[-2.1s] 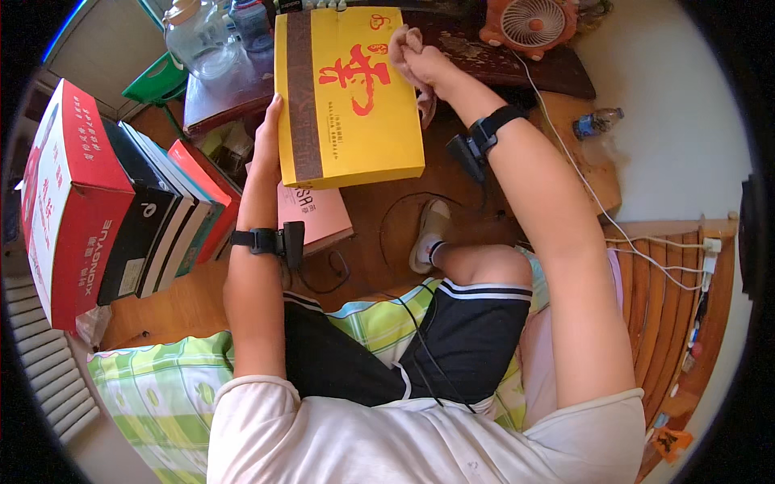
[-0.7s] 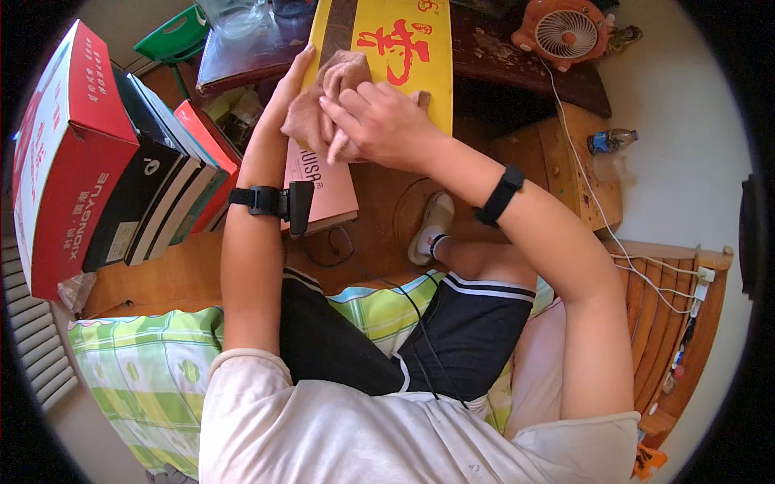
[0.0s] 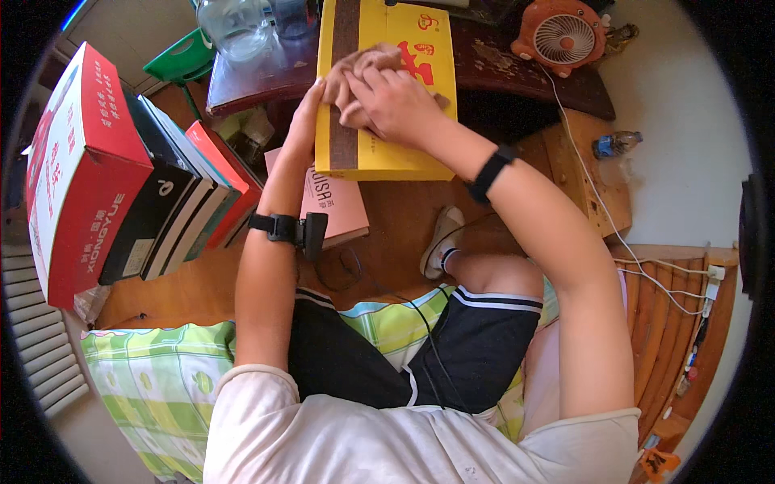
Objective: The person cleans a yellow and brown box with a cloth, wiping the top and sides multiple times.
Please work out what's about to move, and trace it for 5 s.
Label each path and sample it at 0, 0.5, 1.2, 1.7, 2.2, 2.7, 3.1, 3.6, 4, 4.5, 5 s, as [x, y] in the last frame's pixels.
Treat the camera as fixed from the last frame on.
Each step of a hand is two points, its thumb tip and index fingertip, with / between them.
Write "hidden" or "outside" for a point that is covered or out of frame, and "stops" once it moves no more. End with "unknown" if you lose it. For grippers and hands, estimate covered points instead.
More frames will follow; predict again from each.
yellow and brown shoe box: [385, 85] [384, 91] [396, 105] [403, 108] [398, 21] [388, 34] [376, 34] [390, 41] [410, 41] [402, 38] [391, 40]
pinkish-brown cloth: [361, 80] [408, 11] [471, 70] [486, 92] [523, 55] [521, 36] outside outside outside outside outside
left hand: [317, 82]/[345, 84] [317, 87]/[323, 82] [342, 111]/[325, 101] [361, 136]/[329, 85] [341, 105]/[320, 49] [332, 98]/[319, 35] [330, 93]/[313, 20] [338, 55]/outside [347, 51]/outside [344, 60]/outside [345, 67]/outside
right hand: [353, 113]/[346, 75] [402, 23]/outside [467, 64]/[477, 69] [483, 86]/[478, 86] [524, 52]/[508, 28] [497, 50]/[521, 25] [444, 5]/outside [414, 10]/outside outside outside [429, 0]/outside

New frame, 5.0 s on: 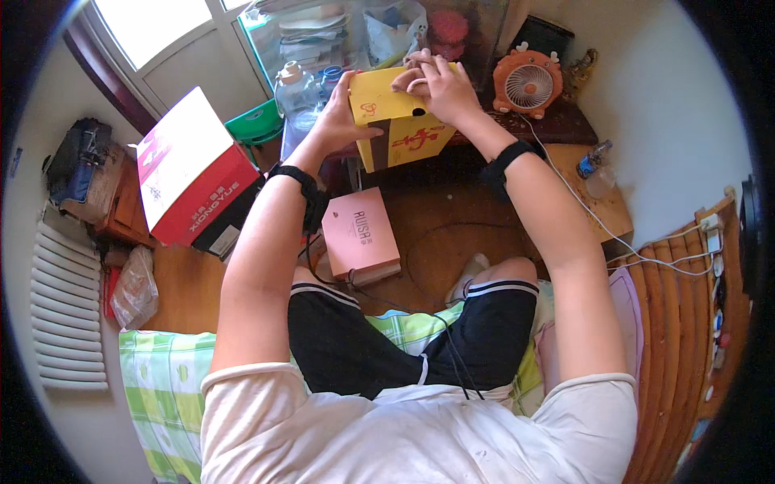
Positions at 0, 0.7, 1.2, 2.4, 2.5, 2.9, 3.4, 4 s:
yellow and brown shoe box: [402, 114] [409, 115] [419, 112] [407, 115] [406, 117] [413, 114] [403, 116] [409, 113]
pinkish-brown cloth: [418, 75] [425, 82] [358, 107] [438, 79] [427, 81] [358, 102] [416, 81] [437, 73]
left hand: [378, 132]/[352, 72] [385, 135]/[362, 72] [375, 138]/[369, 93] [382, 138]/[357, 79] [380, 138]/[355, 79] [376, 133]/[374, 90] [378, 135]/[348, 77] [380, 130]/[357, 74]
right hand: [420, 86]/[419, 54] [421, 92]/[418, 67] [368, 118]/[362, 89] [438, 89]/[448, 59] [419, 97]/[435, 63] [362, 112]/[360, 83] [414, 94]/[420, 66] [427, 83]/[435, 58]

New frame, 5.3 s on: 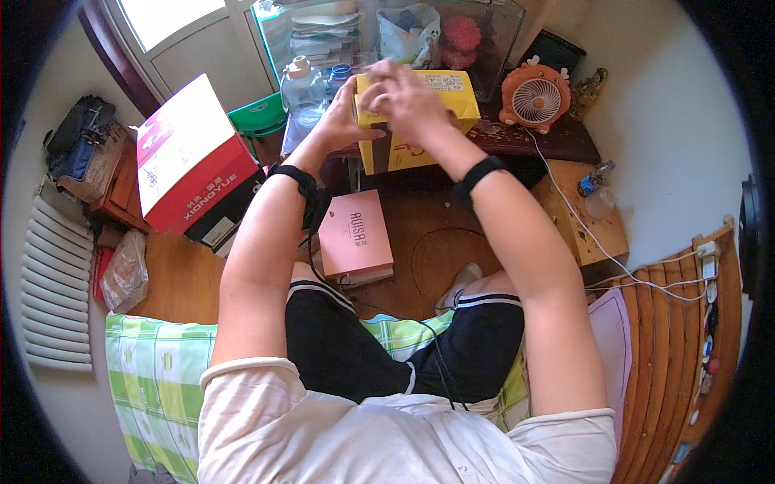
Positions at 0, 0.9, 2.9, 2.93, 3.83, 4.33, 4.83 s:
pinkish-brown cloth: [383, 87] [373, 95] [368, 103] [368, 105] [422, 110] [375, 103] [446, 84]
right hand: [389, 94]/[390, 72] [383, 101]/[377, 79] [377, 124]/[373, 93] [379, 126]/[373, 95] [434, 125]/[416, 98] [376, 121]/[365, 93] [443, 102]/[449, 76]

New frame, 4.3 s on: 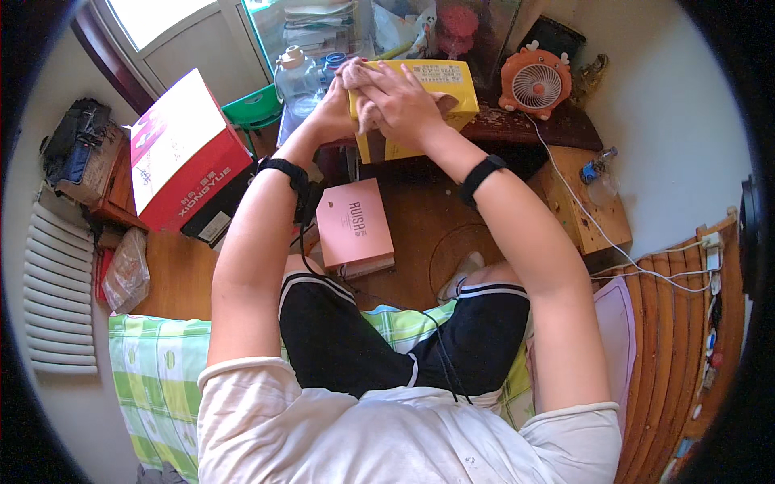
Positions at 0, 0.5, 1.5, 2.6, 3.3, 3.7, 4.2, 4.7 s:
pinkish-brown cloth: [363, 92] [436, 70] [431, 67] [450, 69] [362, 80] [449, 65] [348, 75] [442, 67]
left hand: [381, 119]/[368, 64] [373, 123]/[353, 63] [371, 124]/[348, 64] [373, 126]/[351, 62] [374, 128]/[376, 73] [375, 129]/[351, 63] [372, 128]/[365, 72] [374, 128]/[351, 66]
right hand: [365, 110]/[353, 83] [433, 88]/[438, 62] [435, 87]/[437, 62] [446, 93]/[460, 58] [361, 97]/[362, 61] [443, 83]/[455, 56] [339, 92]/[352, 54] [440, 83]/[448, 61]

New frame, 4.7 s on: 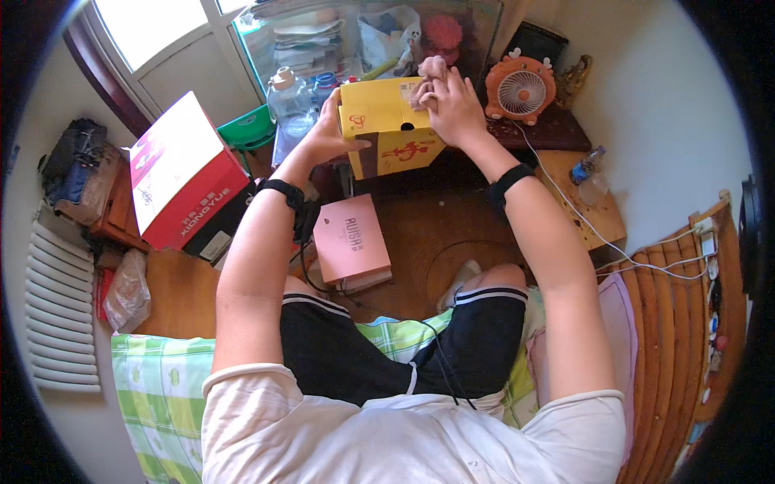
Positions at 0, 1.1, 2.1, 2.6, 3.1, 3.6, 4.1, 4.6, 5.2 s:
yellow and brown shoe box: [392, 123] [401, 123] [391, 127] [398, 112] [421, 112] [410, 125] [408, 113] [406, 116] [413, 117]
pinkish-brown cloth: [429, 82] [369, 88] [442, 88] [445, 71] [416, 77] [383, 103] [382, 94] [378, 105] [359, 102]
left hand: [367, 145]/[343, 85] [367, 142]/[347, 77] [402, 139]/[405, 78] [404, 126]/[397, 63] [385, 132]/[360, 77] [367, 152]/[339, 100] [368, 143]/[333, 92] [359, 141]/[326, 94] [368, 125]/[347, 84]
right hand: [427, 98]/[434, 76] [365, 108]/[372, 74] [436, 95]/[434, 91] [448, 75]/[441, 83] [416, 86]/[416, 76] [388, 138]/[381, 90] [392, 126]/[380, 78] [387, 131]/[380, 91] [358, 121]/[360, 89]

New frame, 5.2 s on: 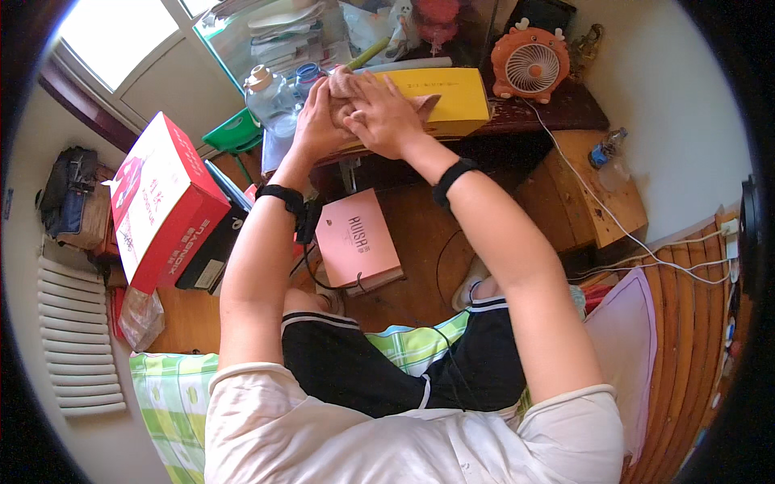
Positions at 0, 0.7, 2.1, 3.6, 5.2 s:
pinkish-brown cloth: [346, 97] [447, 79] [460, 69] [336, 98] [361, 87]
left hand: [361, 121]/[332, 76] [365, 134]/[333, 81] [370, 135]/[337, 81] [361, 140]/[327, 86] [358, 135]/[321, 82]
right hand: [347, 119]/[346, 81] [443, 90]/[455, 59] [450, 76]/[468, 50] [332, 124]/[333, 91] [366, 95]/[370, 67]

